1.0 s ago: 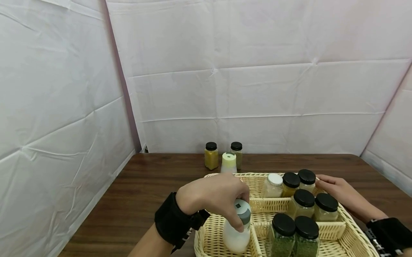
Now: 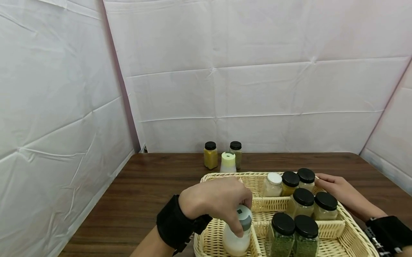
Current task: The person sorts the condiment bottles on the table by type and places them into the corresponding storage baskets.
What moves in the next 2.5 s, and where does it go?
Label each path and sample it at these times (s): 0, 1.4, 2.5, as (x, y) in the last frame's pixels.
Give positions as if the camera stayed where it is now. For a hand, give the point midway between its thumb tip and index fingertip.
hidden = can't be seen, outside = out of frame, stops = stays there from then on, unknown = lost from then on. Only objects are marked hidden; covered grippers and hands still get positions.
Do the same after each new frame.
left hand: (246, 220) (248, 210) (238, 150)

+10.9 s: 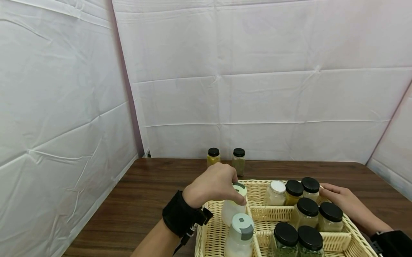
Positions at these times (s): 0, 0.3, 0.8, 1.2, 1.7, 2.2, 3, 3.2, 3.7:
shaker bottle with pale green cap: (234, 203) (235, 206) (234, 211) stops

